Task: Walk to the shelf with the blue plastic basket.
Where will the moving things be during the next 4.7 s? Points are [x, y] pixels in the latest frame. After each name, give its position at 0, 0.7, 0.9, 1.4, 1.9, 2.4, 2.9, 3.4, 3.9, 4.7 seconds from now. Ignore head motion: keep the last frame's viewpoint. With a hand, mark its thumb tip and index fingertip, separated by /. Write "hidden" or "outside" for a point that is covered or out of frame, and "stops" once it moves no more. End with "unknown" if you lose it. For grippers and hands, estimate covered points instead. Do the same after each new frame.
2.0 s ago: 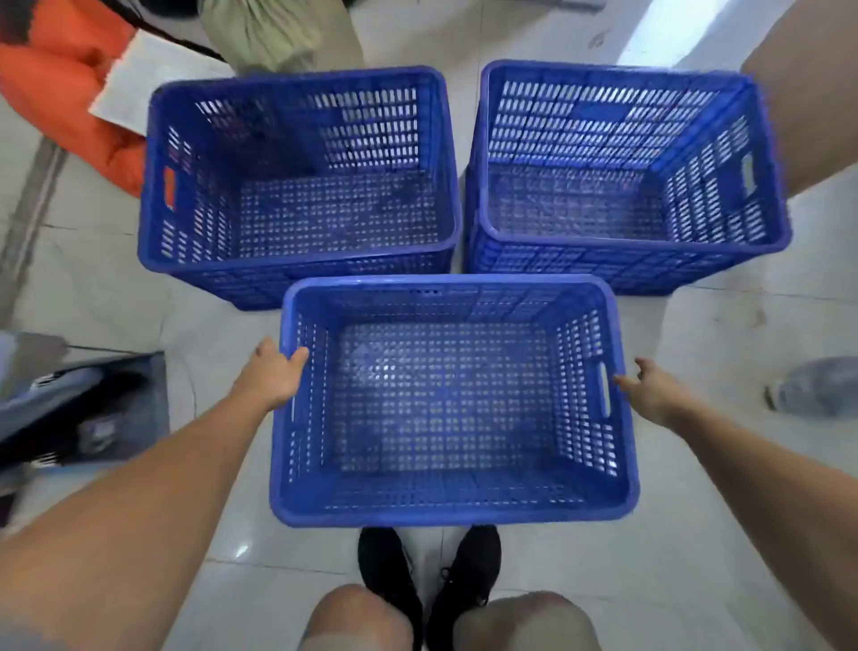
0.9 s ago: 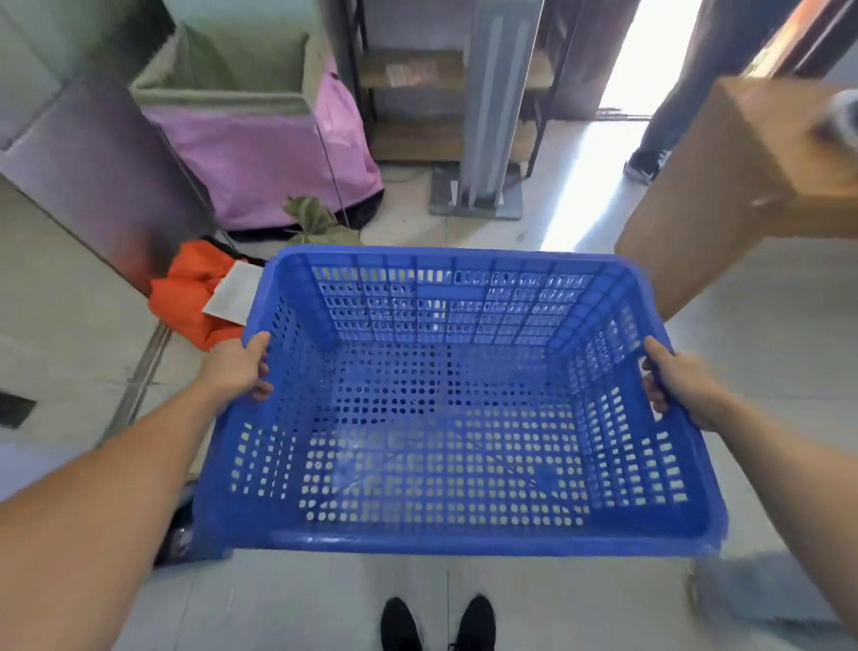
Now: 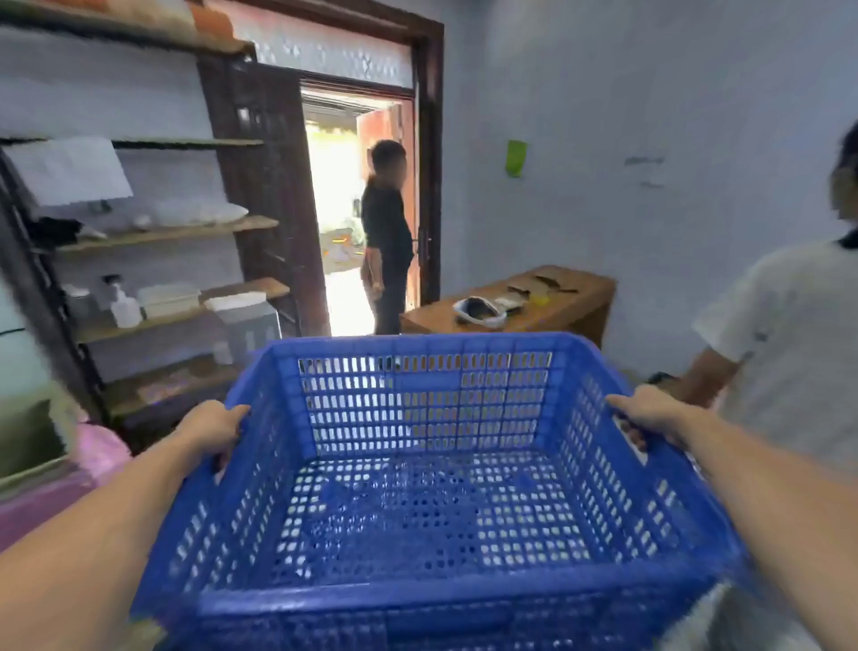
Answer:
blue plastic basket: [436, 490] outside outside outside outside outside outside outside outside outside
left hand: [231, 419]/[234, 428] [541, 468]/[511, 479] [661, 511]/[629, 519] outside outside outside outside outside outside outside
right hand: [609, 402]/[622, 418] outside unknown

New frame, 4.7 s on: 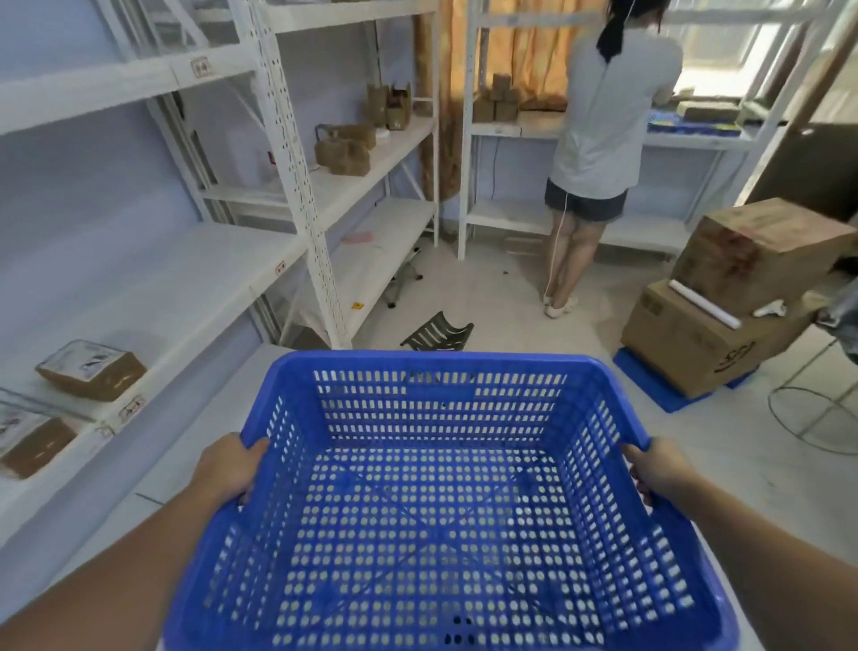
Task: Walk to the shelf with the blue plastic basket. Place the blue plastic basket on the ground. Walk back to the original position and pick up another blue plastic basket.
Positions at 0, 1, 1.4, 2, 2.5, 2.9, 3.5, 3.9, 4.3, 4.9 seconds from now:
blue plastic basket: [445, 503] [403, 361] [408, 400] [400, 373] [400, 373] hidden hidden hidden hidden hidden
left hand: [263, 438]/[253, 466] [338, 354]/[336, 360] [350, 390]/[348, 394] [358, 370]/[358, 368] [422, 195]/[422, 180] [504, 120]/[519, 106] outside unknown
right hand: [626, 450]/[637, 475] [497, 387]/[497, 396] [490, 424]/[490, 433] [487, 396]/[494, 399] [477, 195]/[503, 192] [536, 120]/[586, 110] unknown

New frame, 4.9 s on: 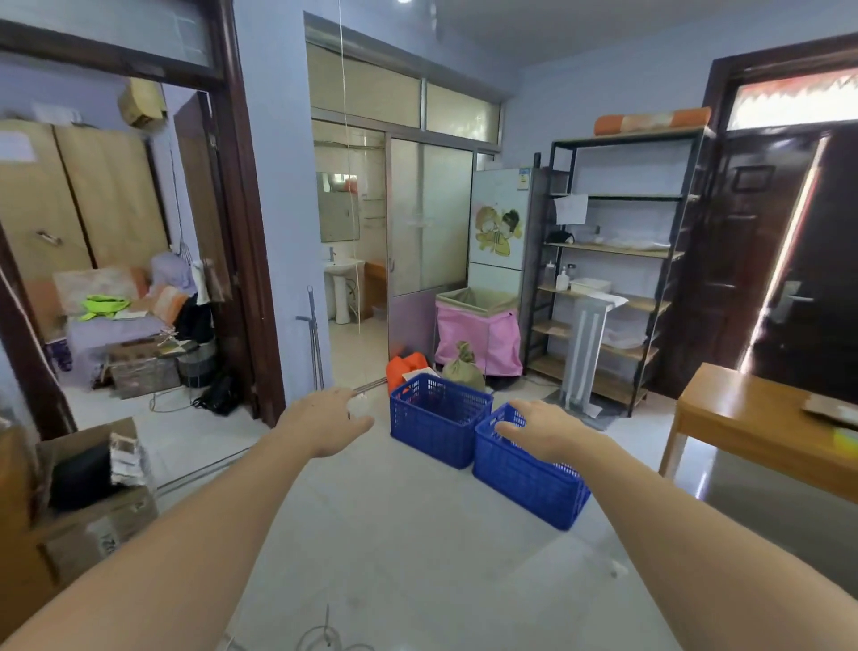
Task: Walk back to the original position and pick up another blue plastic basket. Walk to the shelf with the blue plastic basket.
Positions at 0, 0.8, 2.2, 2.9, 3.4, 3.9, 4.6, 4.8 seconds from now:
blue plastic basket: [440, 419] [440, 419] [440, 419] [440, 418] [443, 433] [446, 363] [484, 302] [482, 319]
left hand: [373, 417]/[357, 393] [374, 314]/[367, 307] [413, 316]/[409, 319] [414, 366]/[408, 367] [407, 378]/[405, 384] [415, 306]/[411, 311] [462, 244]/[456, 254] [473, 253]/[467, 264]
right hand: [498, 423]/[511, 399] [439, 321]/[451, 317] [459, 331]/[470, 337] [471, 388]/[481, 393] [478, 406]/[476, 409] [482, 335]/[480, 337] [495, 266]/[485, 277] [472, 280]/[459, 292]

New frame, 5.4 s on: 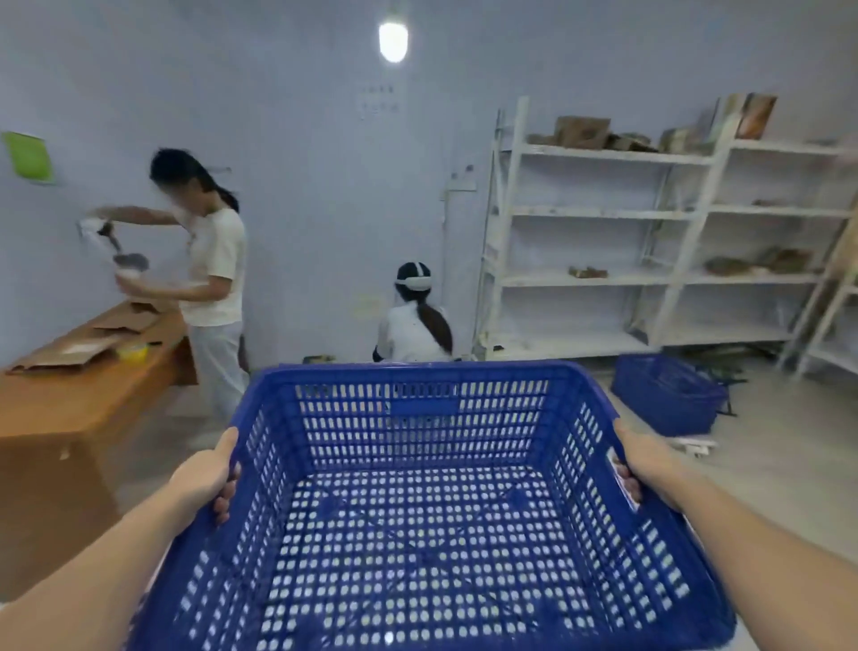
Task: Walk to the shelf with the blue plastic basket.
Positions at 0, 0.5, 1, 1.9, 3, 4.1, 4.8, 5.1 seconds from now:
blue plastic basket: [429, 517] [520, 441] [579, 398] [608, 324] [626, 297] [670, 331] [681, 337] [683, 338]
left hand: [236, 427]/[231, 475] [405, 352]/[403, 380] [502, 322]/[496, 342] [554, 284]/[550, 297] [594, 271]/[590, 280] [649, 308]/[645, 315] [660, 315]/[656, 322] [661, 315]/[657, 323]
right hand: [617, 417]/[623, 462] [684, 411]/[680, 446] [734, 407]/[720, 433] [707, 329]/[697, 343] [696, 308]/[686, 318] [720, 344]/[709, 347] [733, 349]/[722, 354] [736, 349]/[725, 355]

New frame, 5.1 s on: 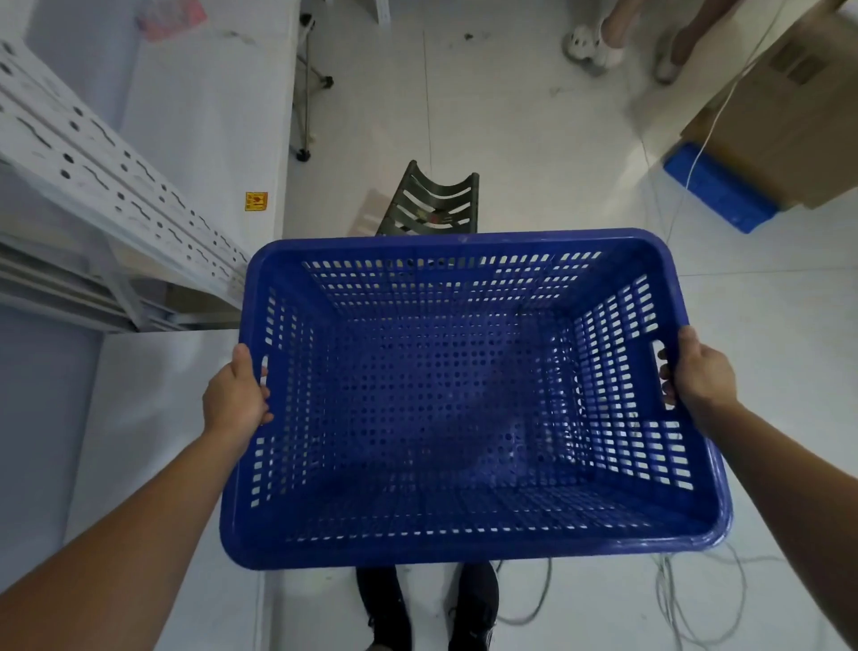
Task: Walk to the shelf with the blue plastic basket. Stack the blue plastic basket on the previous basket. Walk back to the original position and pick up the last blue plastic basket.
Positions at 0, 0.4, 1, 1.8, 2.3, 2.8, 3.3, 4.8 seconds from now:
blue plastic basket: [469, 400] [471, 400] [464, 399] outside outside hidden hidden hidden
right hand: [691, 325]/[663, 367] [688, 324]/[665, 366] [665, 340]/[665, 360] unknown

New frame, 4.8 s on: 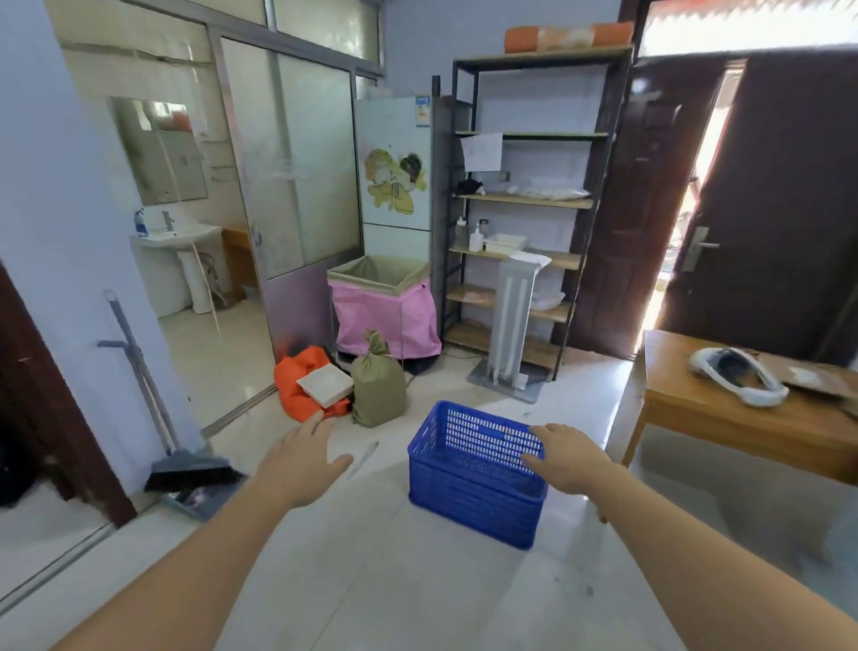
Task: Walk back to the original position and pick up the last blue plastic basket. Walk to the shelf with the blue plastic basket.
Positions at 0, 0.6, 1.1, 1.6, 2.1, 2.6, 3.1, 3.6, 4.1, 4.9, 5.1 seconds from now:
blue plastic basket: [480, 470] [480, 470] [480, 470] [480, 470] [481, 464] [480, 407] [499, 317] [507, 320] [471, 394] outside outside
left hand: [352, 452]/[331, 415] [397, 342]/[387, 335] [435, 331]/[430, 325] [440, 383]/[433, 381] [427, 422]/[426, 432] [422, 361]/[421, 372] [446, 265]/[442, 277] [491, 255]/[482, 269] [528, 298]/[510, 316] [638, 595]/[585, 590] outside
right hand: [518, 457]/[531, 439] [500, 356]/[514, 350] [517, 354]/[530, 356] [529, 409]/[538, 412] [541, 468]/[547, 473] [549, 408]/[548, 410] [591, 300]/[578, 317] [579, 317]/[557, 333] [418, 419]/[398, 427] outside outside

